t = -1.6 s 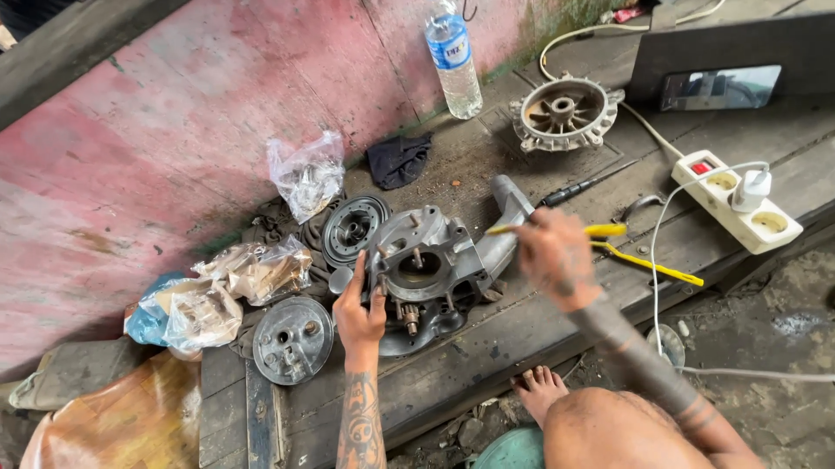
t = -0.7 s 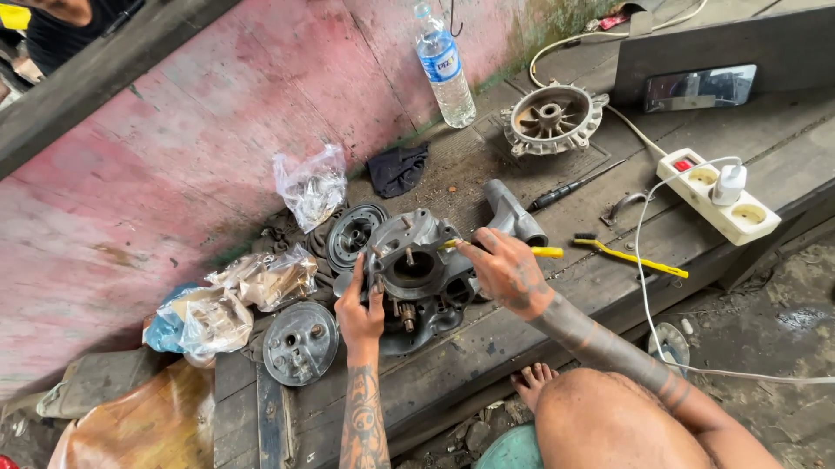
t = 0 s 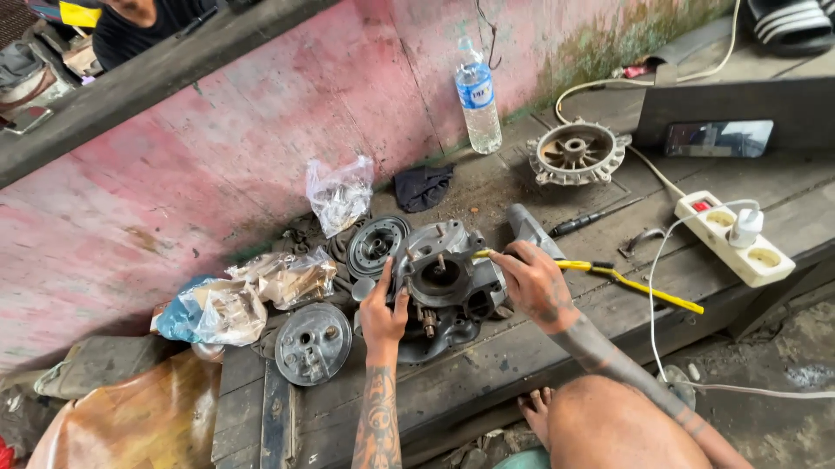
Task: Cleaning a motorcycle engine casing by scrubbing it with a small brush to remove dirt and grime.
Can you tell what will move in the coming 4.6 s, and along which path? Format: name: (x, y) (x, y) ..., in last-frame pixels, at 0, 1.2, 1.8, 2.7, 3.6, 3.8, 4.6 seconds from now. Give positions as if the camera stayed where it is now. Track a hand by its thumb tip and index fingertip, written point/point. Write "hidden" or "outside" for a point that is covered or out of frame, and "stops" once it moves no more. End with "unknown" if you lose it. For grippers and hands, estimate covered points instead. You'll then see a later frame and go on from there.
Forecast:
yellow-handled wire brush: (532, 261) (539, 249) (534, 241) (528, 243) (522, 249) (542, 241) (533, 248)
right hand: (501, 258)/(492, 259) (507, 248)/(499, 252) (507, 246)/(499, 248) (499, 255)/(491, 254) (496, 260)/(486, 260) (514, 247)/(507, 246) (509, 255)/(500, 252)

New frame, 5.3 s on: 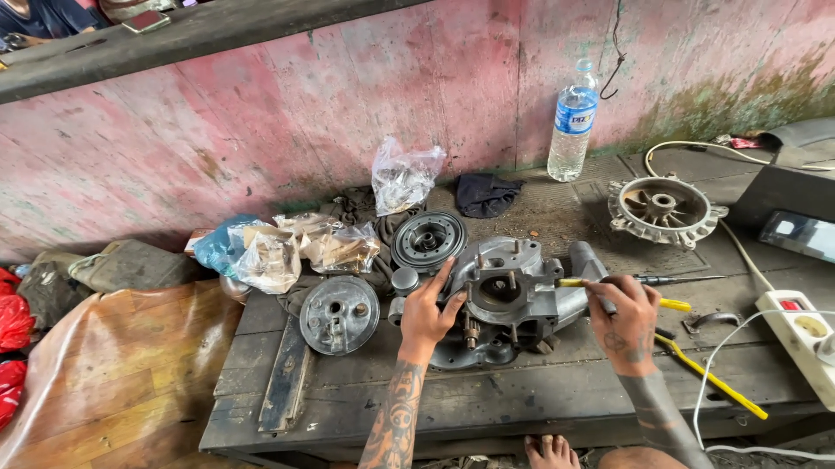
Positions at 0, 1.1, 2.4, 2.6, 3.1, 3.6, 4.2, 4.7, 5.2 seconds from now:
yellow-handled wire brush: (624, 293) (630, 290) (608, 288) (600, 295) (605, 296) (613, 297) (615, 306) (624, 302) (626, 287)
right hand: (589, 289)/(584, 285) (596, 292)/(590, 282) (576, 293)/(573, 289) (569, 305)/(565, 292) (576, 300)/(572, 299) (575, 293)/(574, 298) (582, 299)/(572, 299) (591, 290)/(583, 294) (592, 289)/(585, 283)

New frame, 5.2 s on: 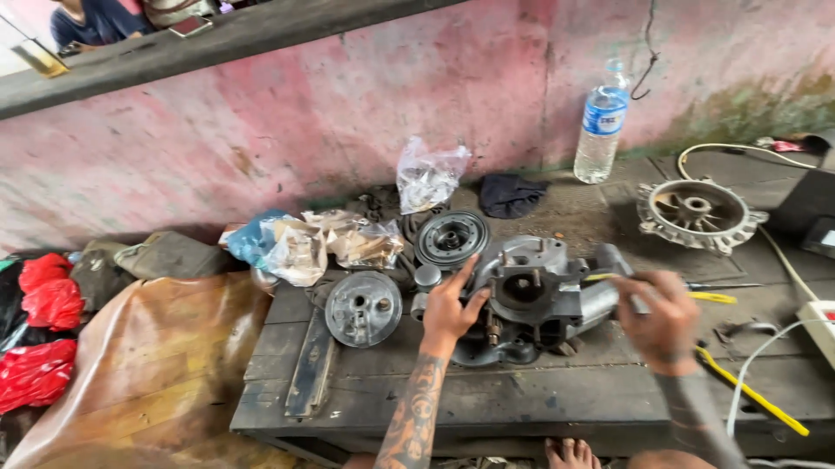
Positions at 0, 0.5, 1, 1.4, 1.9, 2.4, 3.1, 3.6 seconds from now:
yellow-handled wire brush: (659, 287) (645, 299) (633, 314) (655, 308) (706, 306) (640, 210) (608, 224) (611, 209)
right hand: (623, 288)/(616, 281) (601, 289)/(595, 276) (612, 300)/(601, 282) (632, 293)/(618, 278) (677, 290)/(668, 280) (610, 238)/(603, 241) (589, 249)/(578, 253) (587, 229)/(583, 239)

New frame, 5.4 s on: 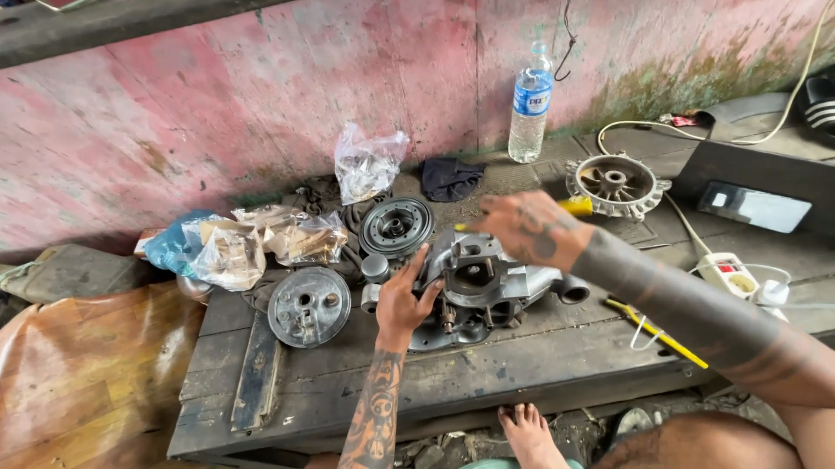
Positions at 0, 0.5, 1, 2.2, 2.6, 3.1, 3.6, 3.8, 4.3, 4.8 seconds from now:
yellow-handled wire brush: (524, 216) (551, 197) (551, 233) (546, 221) (550, 220) (556, 224) (543, 201) (522, 209) (494, 199) (504, 205)
right hand: (503, 228)/(484, 233) (522, 218)/(498, 228) (529, 241)/(518, 234) (529, 243)/(524, 244) (530, 238)/(525, 242) (533, 239)/(519, 240) (526, 217)/(515, 223) (512, 223)/(493, 239) (477, 231)/(481, 234) (484, 219)/(470, 234)

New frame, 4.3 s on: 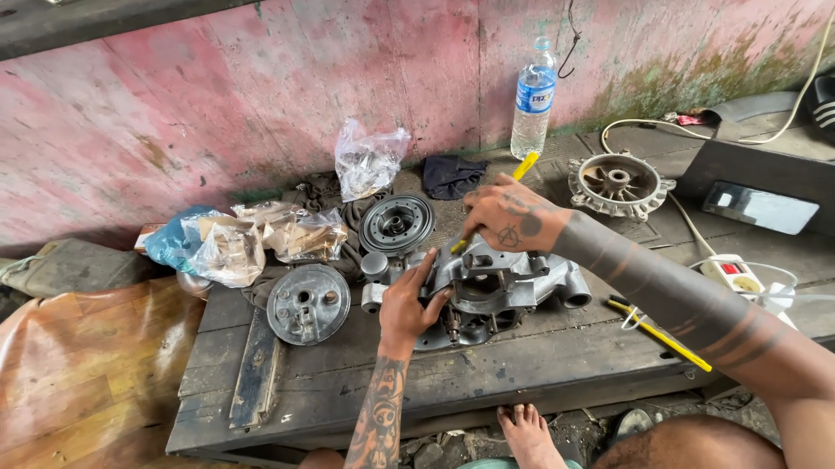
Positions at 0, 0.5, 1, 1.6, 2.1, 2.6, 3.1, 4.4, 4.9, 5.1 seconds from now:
yellow-handled wire brush: (496, 203) (505, 209) (515, 205) (535, 204) (537, 206) (532, 211) (538, 214) (500, 211) (504, 229) (506, 230)
right hand: (478, 235)/(482, 238) (485, 223)/(471, 238) (499, 223)/(481, 233) (519, 222)/(505, 231) (520, 225)/(507, 232) (516, 227)/(502, 236) (528, 230)/(504, 239) (486, 239)/(469, 252) stops

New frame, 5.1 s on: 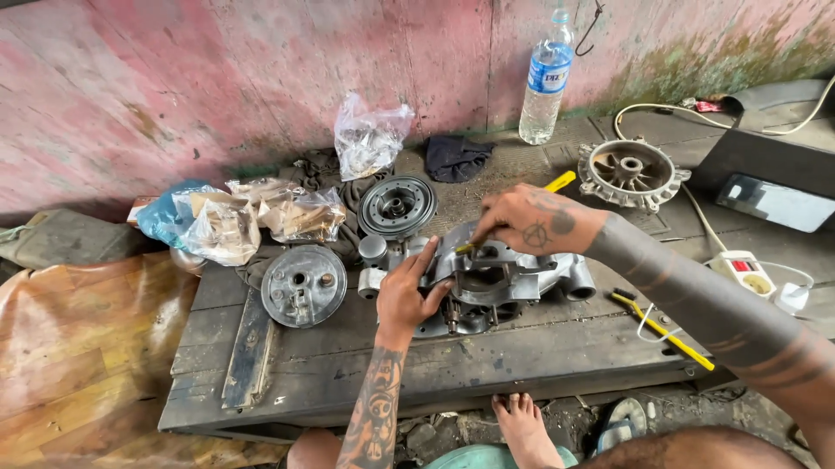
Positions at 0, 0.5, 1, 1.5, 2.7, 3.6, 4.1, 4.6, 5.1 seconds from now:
yellow-handled wire brush: (515, 212) (526, 199) (528, 208) (517, 212) (537, 187) (536, 194) (520, 201) (535, 189) (532, 193)
left hand: (453, 282)/(435, 236) (455, 283)/(436, 237) (454, 281)/(435, 235) (454, 281)/(435, 236) (448, 280)/(429, 236) (450, 282)/(429, 237) (448, 281)/(428, 236) (335, 266)/(340, 284) (417, 288)/(412, 264)
right hand: (499, 223)/(481, 237) (512, 217)/(495, 230) (509, 217)/(488, 228) (497, 220)/(476, 229) (519, 211)/(498, 226) (510, 222)/(494, 232) (505, 227)/(477, 227) (515, 207)/(490, 204) (511, 226)/(489, 233)

